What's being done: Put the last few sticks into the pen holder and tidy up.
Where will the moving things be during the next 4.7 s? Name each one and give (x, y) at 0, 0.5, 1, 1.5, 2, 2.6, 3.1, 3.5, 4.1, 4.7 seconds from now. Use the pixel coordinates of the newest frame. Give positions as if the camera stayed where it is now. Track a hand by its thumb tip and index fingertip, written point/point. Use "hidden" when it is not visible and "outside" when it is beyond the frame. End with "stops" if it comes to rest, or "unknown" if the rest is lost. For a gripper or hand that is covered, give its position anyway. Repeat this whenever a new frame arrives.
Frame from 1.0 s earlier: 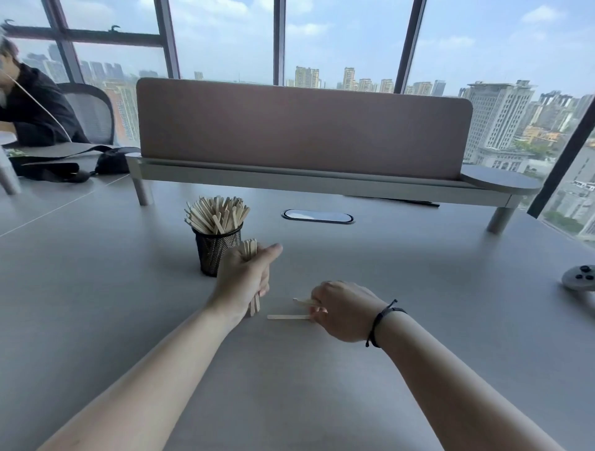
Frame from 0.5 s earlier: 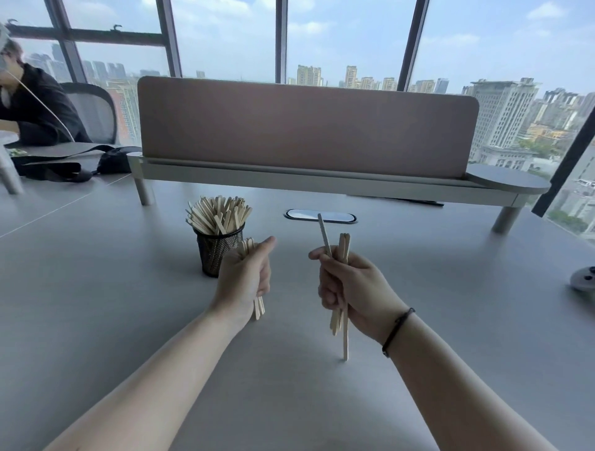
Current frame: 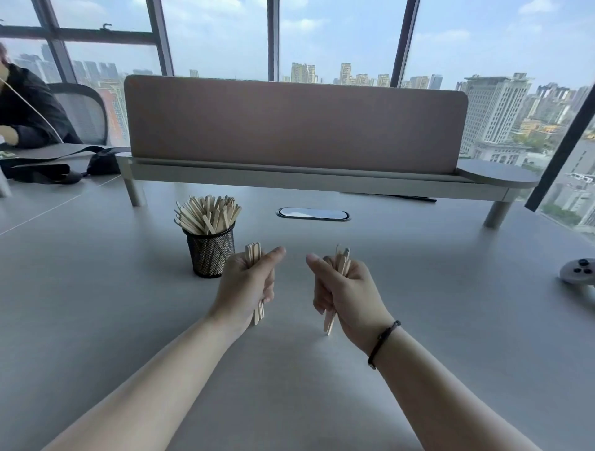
black mesh pen holder: (210, 249) (210, 249) (210, 249) (210, 249) (210, 249) (210, 249) (215, 250) (276, 265) (267, 234) (271, 208)
bundle of wooden sticks: (256, 283) (255, 287) (221, 247) (189, 208) hidden hidden hidden hidden hidden hidden
bundle of wooden sticks: (336, 290) (354, 292) (265, 268) (210, 207) hidden hidden hidden hidden hidden hidden
left hand: (281, 250)/(259, 278) (252, 220)/(241, 265) (206, 197)/(202, 230) (178, 159)/(180, 168) (185, 169)/(197, 182) (206, 188)/(211, 208) (163, 215)/(217, 223) (235, 266)/(227, 247) (267, 247)/(258, 226) (266, 219)/(263, 206)
right hand: (308, 257)/(338, 287) (376, 237)/(368, 288) (263, 221)/(277, 251) (209, 168)/(207, 178) (214, 189)/(207, 191) (217, 194)/(212, 189) (205, 272)/(230, 241) (269, 275)/(286, 242) (251, 242)/(270, 227) (257, 213)/(271, 205)

